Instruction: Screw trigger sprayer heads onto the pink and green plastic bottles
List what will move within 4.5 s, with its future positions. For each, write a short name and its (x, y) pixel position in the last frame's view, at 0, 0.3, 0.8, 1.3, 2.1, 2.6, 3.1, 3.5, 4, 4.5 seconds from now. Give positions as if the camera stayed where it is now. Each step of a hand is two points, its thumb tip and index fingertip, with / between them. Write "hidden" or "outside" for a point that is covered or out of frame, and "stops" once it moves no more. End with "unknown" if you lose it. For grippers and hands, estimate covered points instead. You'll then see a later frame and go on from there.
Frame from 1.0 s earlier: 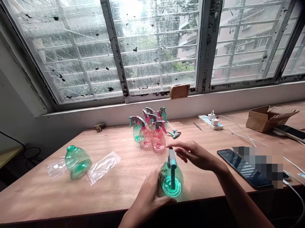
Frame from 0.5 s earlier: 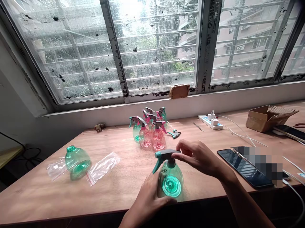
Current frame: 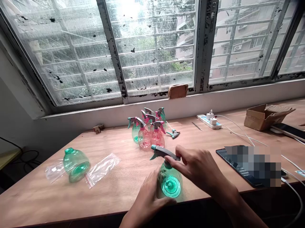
green plastic bottle: (170, 181) (171, 181) (177, 197) (176, 196) (174, 193) (157, 175) (159, 177) (154, 174) (154, 172) (155, 171)
grey and teal trigger sprayer head: (164, 154) (166, 154) (176, 175) (172, 163) (178, 160) (177, 151) (185, 158) (175, 155) (177, 150) (155, 146)
left hand: (175, 203)/(166, 164) (174, 205)/(168, 166) (176, 225)/(177, 177) outside/(175, 174) outside/(172, 172) (149, 171)/(151, 162) (153, 176)/(155, 165) (151, 173)/(150, 164) (156, 176)/(145, 164) (159, 176)/(150, 162)
right hand: (166, 157)/(177, 160) (175, 153)/(176, 157) (185, 181)/(162, 158) (178, 163)/(156, 153) (184, 158)/(166, 150) (184, 149)/(173, 142) (183, 165)/(185, 154) (174, 157)/(182, 159) (174, 152)/(180, 156) (165, 154)/(165, 131)

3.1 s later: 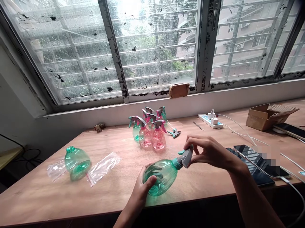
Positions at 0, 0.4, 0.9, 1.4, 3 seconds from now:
green plastic bottle: (160, 177) (154, 174) (155, 171) (155, 170) (130, 144)
grey and teal trigger sprayer head: (186, 157) (176, 154) (178, 150) (156, 145) (128, 126)
green plastic bottle: (77, 163) (77, 163) (77, 163) (77, 163) (89, 151)
grey and teal trigger sprayer head: (175, 134) (175, 134) (175, 134) hidden (192, 124)
left hand: (154, 175)/(155, 165) (152, 172)/(150, 163) (157, 176)/(146, 163) (159, 175)/(151, 161) (103, 160)/(86, 149)
right hand: (184, 165)/(186, 153) (175, 157)/(183, 158) (175, 151)/(180, 156) (166, 153)/(166, 130) (186, 127)/(188, 126)

